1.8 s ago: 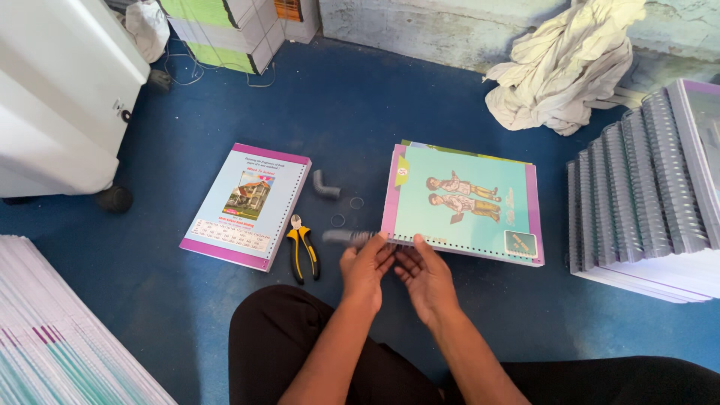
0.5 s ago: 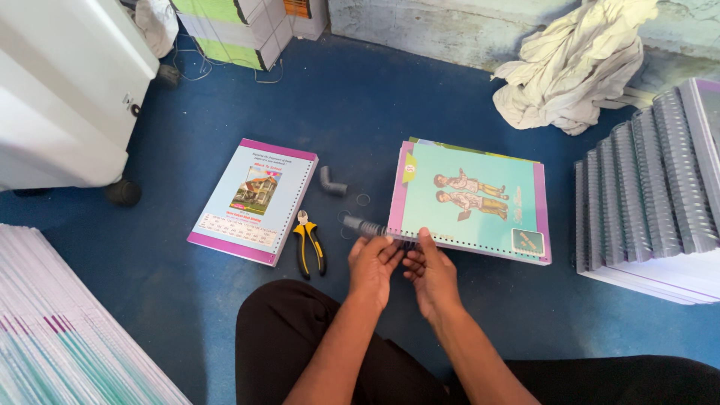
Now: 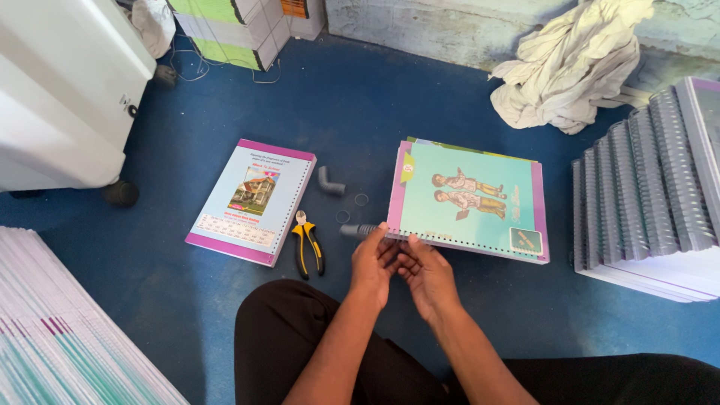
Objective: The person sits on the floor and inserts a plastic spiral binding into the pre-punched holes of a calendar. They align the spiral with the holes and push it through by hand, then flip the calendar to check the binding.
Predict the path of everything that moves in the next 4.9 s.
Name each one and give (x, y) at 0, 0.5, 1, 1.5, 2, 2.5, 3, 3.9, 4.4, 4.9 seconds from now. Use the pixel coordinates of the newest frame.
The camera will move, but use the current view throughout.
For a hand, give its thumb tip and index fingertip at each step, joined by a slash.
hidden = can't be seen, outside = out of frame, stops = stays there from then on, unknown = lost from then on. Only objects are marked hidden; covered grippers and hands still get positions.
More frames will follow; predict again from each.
right hand: (414, 238)/(410, 243) (427, 235)/(414, 238) (437, 232)/(412, 248) (432, 234)/(415, 242) (431, 231)/(413, 244) (432, 234)/(419, 240) (428, 234)/(415, 240) (432, 235)/(417, 238) (432, 233)/(417, 239) (433, 227)/(416, 241)

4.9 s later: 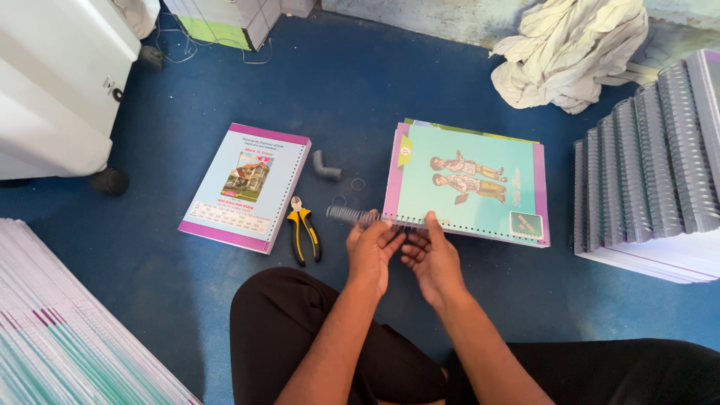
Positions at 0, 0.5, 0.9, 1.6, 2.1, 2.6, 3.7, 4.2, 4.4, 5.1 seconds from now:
left hand: (386, 221)/(378, 209) (376, 210)/(380, 214) (383, 218)/(376, 217) (375, 216)/(376, 216) (379, 210)/(379, 220) (381, 218)/(375, 217) (376, 207)/(381, 219) (375, 218)/(374, 216) (376, 212)/(374, 215) (379, 214)/(372, 210)
right hand: (431, 214)/(414, 228) (417, 224)/(421, 221) (424, 215)/(413, 223) (418, 221)/(417, 231) (413, 229)/(412, 223) (422, 214)/(410, 230) (420, 221)/(410, 223) (429, 214)/(412, 229) stops

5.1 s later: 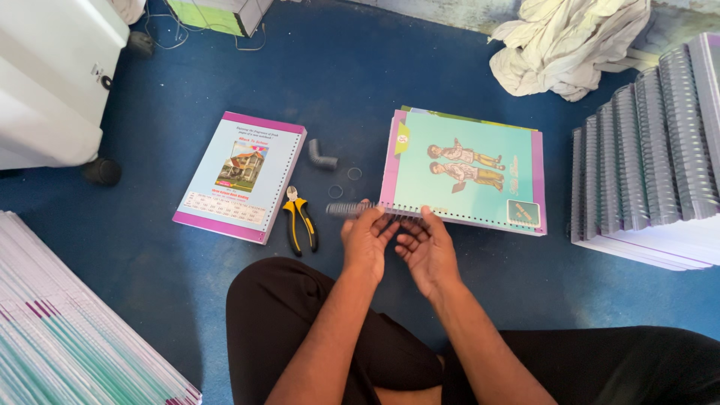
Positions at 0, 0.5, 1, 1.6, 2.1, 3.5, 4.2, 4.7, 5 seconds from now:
left hand: (377, 207)/(370, 202) (371, 200)/(377, 206) (371, 209)/(370, 210) (383, 210)/(373, 199) (383, 207)/(376, 200) (384, 202)/(382, 208) stops

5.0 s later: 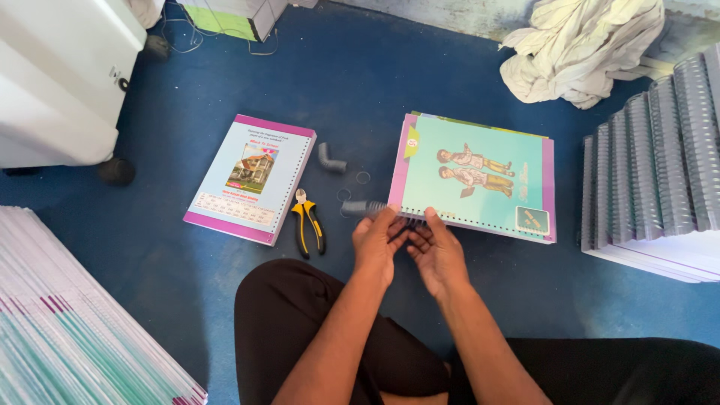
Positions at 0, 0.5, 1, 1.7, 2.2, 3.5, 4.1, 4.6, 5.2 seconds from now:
left hand: (393, 208)/(389, 213) (388, 212)/(383, 210) (389, 202)/(390, 214) (394, 216)/(381, 203) (394, 206)/(390, 212) (391, 213)/(385, 211) (391, 206)/(395, 211) (392, 202)/(400, 206) (393, 217)/(404, 218)
right hand: (430, 214)/(423, 220) (430, 217)/(425, 221) (445, 216)/(428, 217) (448, 213)/(428, 227) (445, 217)/(430, 218) (434, 216)/(429, 224) (425, 225)/(429, 212) (427, 220)/(429, 209) (431, 228)/(433, 218)

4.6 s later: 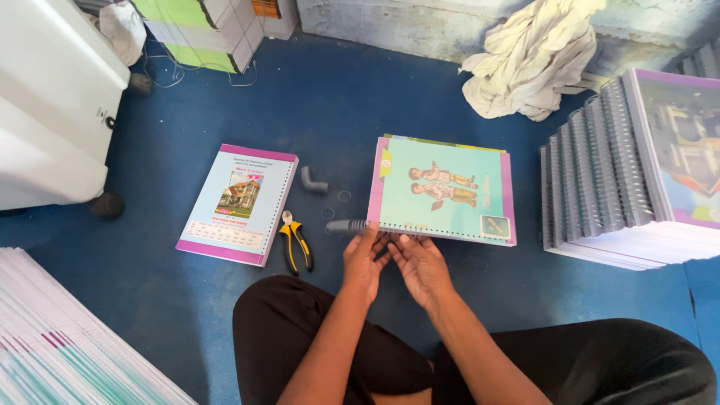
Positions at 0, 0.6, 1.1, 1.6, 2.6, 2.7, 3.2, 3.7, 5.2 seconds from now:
left hand: (371, 224)/(379, 226) (373, 237)/(384, 236) (375, 243)/(380, 239) (381, 248)/(386, 245) (379, 233)/(387, 232) (381, 234)/(384, 234) (383, 221)/(384, 234) (390, 228)/(387, 230) (386, 228)/(385, 229)
right hand: (404, 238)/(406, 227) (408, 244)/(410, 235) (409, 240)/(410, 231) (409, 241)/(410, 234) (412, 230)/(411, 243) (412, 228)/(411, 244) (413, 236)/(408, 235) (421, 223)/(412, 242) (424, 234)/(415, 241)

